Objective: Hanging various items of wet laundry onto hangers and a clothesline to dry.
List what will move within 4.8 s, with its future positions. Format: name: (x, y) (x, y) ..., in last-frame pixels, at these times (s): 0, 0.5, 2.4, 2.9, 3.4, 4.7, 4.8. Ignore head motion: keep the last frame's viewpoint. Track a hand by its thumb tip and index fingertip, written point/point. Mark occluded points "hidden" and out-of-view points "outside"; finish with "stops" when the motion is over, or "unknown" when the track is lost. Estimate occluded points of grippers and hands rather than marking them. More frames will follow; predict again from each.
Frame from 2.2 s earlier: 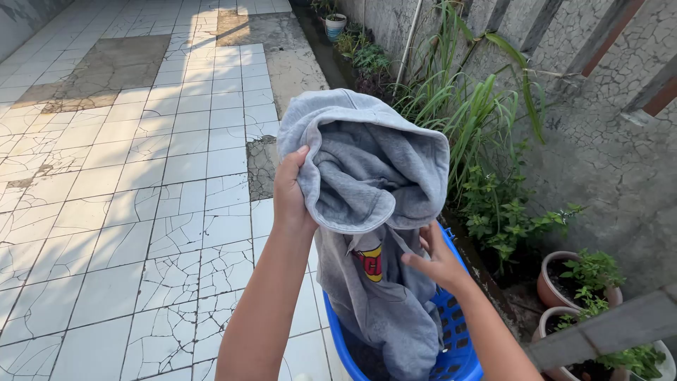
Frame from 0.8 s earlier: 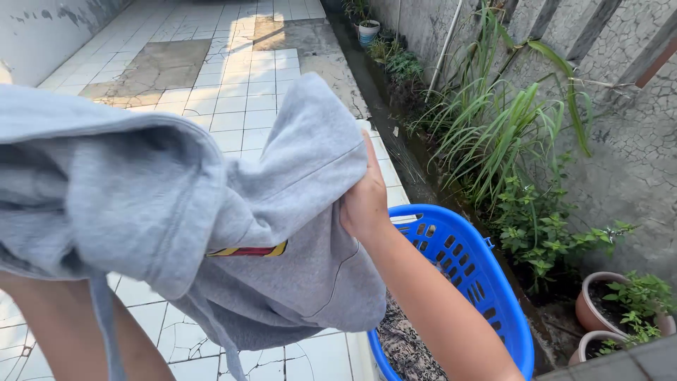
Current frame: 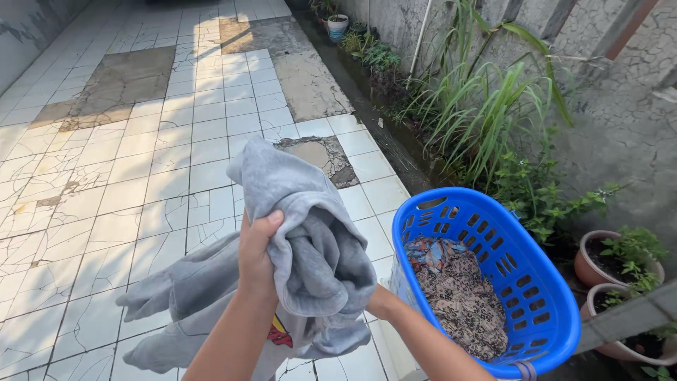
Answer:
grey hoodie with red and yellow print: (291, 270) (396, 289) (645, 143) (659, 169) outside (629, 380) (638, 375)
left hand: (263, 214)/(270, 188) (309, 273)/(312, 244) (667, 145)/(631, 117) (668, 151)/(633, 125) outside/(659, 182) (635, 349)/(617, 307) (643, 350)/(627, 309)
right hand: (337, 291)/(329, 272) (515, 293)/(476, 266) unknown

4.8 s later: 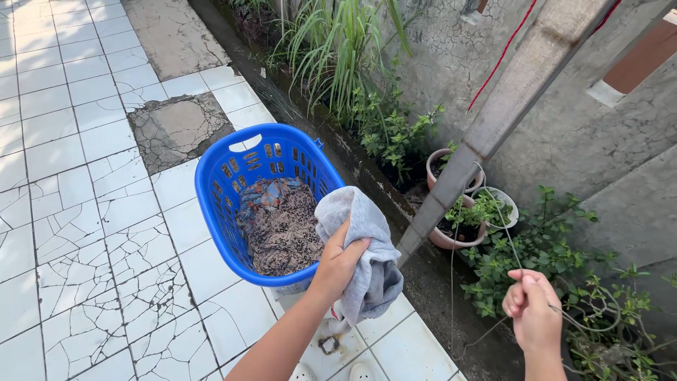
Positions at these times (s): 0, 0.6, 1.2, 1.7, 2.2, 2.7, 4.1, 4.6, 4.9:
grey hoodie with red and yellow print: (366, 259) (384, 245) (353, 247) (338, 233) (339, 247) (386, 259) (363, 266) (338, 269) (353, 275)
thin wire hanger: (502, 280) (496, 252) (427, 250) (398, 242) (384, 232) (404, 212) (422, 241) (390, 258) (399, 264)
left hand: (366, 239)/(365, 209) (378, 201)/(381, 179) (312, 205)/(321, 184) (302, 188)/(311, 165) (240, 180)/(254, 171) (338, 260)/(350, 261) (323, 237)/(341, 229) (301, 235)/(317, 221) (282, 232)/(293, 223)
right hand: (528, 277)/(514, 276) (503, 219)/(491, 246) (444, 228)/(445, 248) (404, 225)/(394, 205) (404, 215)/(389, 204) (417, 188)/(403, 176) (452, 245)/(430, 239) (421, 257)/(413, 257) (423, 267)/(412, 268)

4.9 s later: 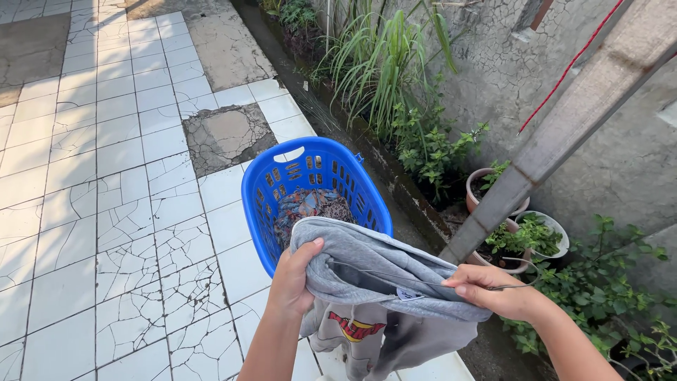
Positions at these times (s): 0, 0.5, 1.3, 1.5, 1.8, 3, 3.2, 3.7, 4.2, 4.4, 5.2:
grey hoodie with red and yellow print: (386, 291) (421, 290) (408, 280) (426, 288) (420, 290) (417, 285) (423, 294) (408, 306) (402, 271) (369, 284) (378, 296)
thin wire hanger: (434, 284) (432, 264) (453, 256) (487, 246) (478, 261) (456, 262) (462, 268) (439, 271) (407, 250) (376, 241) (347, 232)
left hand: (319, 242)/(330, 234) (381, 314)/(379, 291) (372, 232)/(382, 236) (362, 268)/(362, 282) (360, 251)/(347, 261) (370, 274)/(353, 252) (377, 275)/(363, 261) (355, 273)/(347, 264) (322, 277)/(314, 271) (291, 275)/(281, 272) (279, 272)/(269, 273)
right hand: (459, 289)/(448, 289) (437, 263)/(429, 262) (451, 243)/(434, 229) (478, 232)/(462, 220) (486, 250)/(470, 248) (474, 255)/(458, 258) (466, 257)/(450, 245) (496, 238)/(481, 248) (495, 227)/(472, 222) (471, 243)/(459, 231) (485, 241)/(478, 250)

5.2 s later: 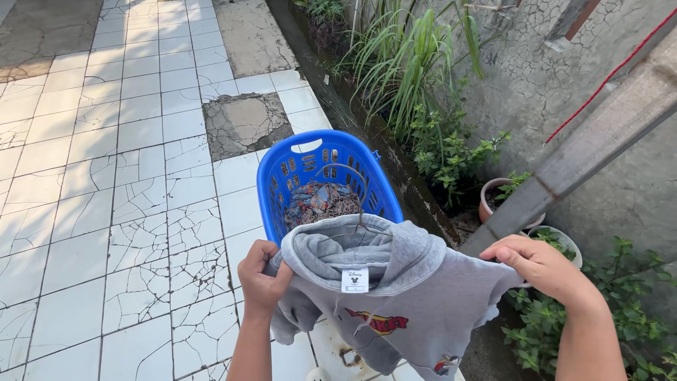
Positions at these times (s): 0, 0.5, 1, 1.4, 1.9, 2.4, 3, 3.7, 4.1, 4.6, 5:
grey hoodie with red and yellow print: (386, 291) (408, 259) (407, 260) (381, 268) (390, 269) (390, 264) (409, 256) (442, 266) (439, 269) (430, 273) (410, 266)
thin wire hanger: (361, 224) (405, 229) (406, 226) (394, 220) (410, 237) (384, 219) (432, 201) (489, 219) (476, 218) (443, 237) (427, 227)
left hand: (290, 258)/(280, 258) (325, 259)/(313, 258) (323, 256)/(312, 255) (317, 256)/(306, 257) (329, 265)/(317, 263) (299, 249)/(286, 249) (335, 245)/(319, 223) (319, 269)/(323, 257) (344, 261)/(335, 257) (356, 266)/(342, 263) (327, 259)/(316, 262)
right hand: (501, 246)/(492, 255) (489, 256)/(470, 240) (461, 304)/(455, 283) (492, 281)/(482, 268) (455, 241)/(452, 219) (494, 263)/(486, 256) (485, 243)/(484, 220) (546, 234)/(544, 218) (528, 245)/(530, 226) (497, 259)/(500, 237) (500, 261)/(508, 244)

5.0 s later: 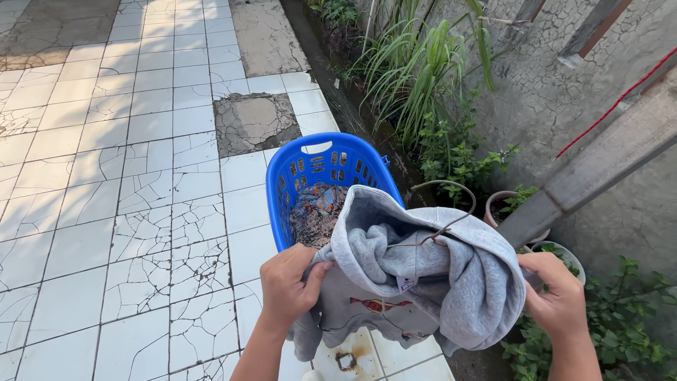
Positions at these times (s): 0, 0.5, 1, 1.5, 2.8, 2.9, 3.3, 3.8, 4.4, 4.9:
grey hoodie with red and yellow print: (413, 275) (382, 271) (382, 273) (387, 282) (409, 284) (408, 280) (416, 280) (412, 279) (382, 273) (394, 262)
thin wire hanger: (432, 237) (393, 215) (398, 231) (368, 217) (440, 230) (440, 233) (446, 236) (427, 236) (397, 228) (419, 242)
left hand: (331, 262)/(319, 264) (313, 247)/(300, 259) (306, 257)/(292, 265) (293, 255)/(284, 259) (296, 267)/(291, 266) (301, 263)/(296, 260) (330, 267)/(322, 253) (343, 259)/(329, 263) (317, 250)/(311, 255) (332, 261)/(323, 262)
right hand: (502, 277)/(512, 260) (457, 267)/(468, 258) (499, 262)/(489, 246) (504, 263)/(503, 259) (492, 275)/(497, 260) (493, 276)/(498, 261) (499, 271)/(504, 249) (485, 271)/(489, 255) (529, 246)/(516, 238) (486, 191)/(493, 179)

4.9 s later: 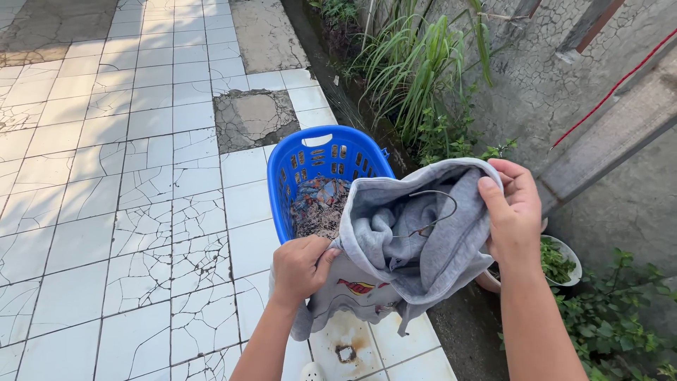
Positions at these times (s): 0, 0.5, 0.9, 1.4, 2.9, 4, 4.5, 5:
grey hoodie with red and yellow print: (397, 249) (404, 274) (412, 253) (414, 251) (416, 259) (407, 252) (426, 256) (476, 297)
thin wire hanger: (421, 230) (427, 244) (437, 244) (422, 226) (423, 216) (419, 204) (440, 196) (517, 238)
left hand: (335, 248)/(327, 250) (345, 253)/(337, 253) (352, 258)/(343, 255) (348, 248)/(338, 251) (345, 242)/(339, 243) (341, 227)/(333, 229) (354, 221)/(348, 214) (377, 220)/(373, 220)
right hand: (488, 179)/(494, 168) (435, 210)/(427, 216) (462, 132)/(466, 130) (503, 150)/(506, 146) (465, 183)/(463, 182) (521, 258)/(518, 238) (517, 258)/(517, 236) (589, 355)/(581, 336)

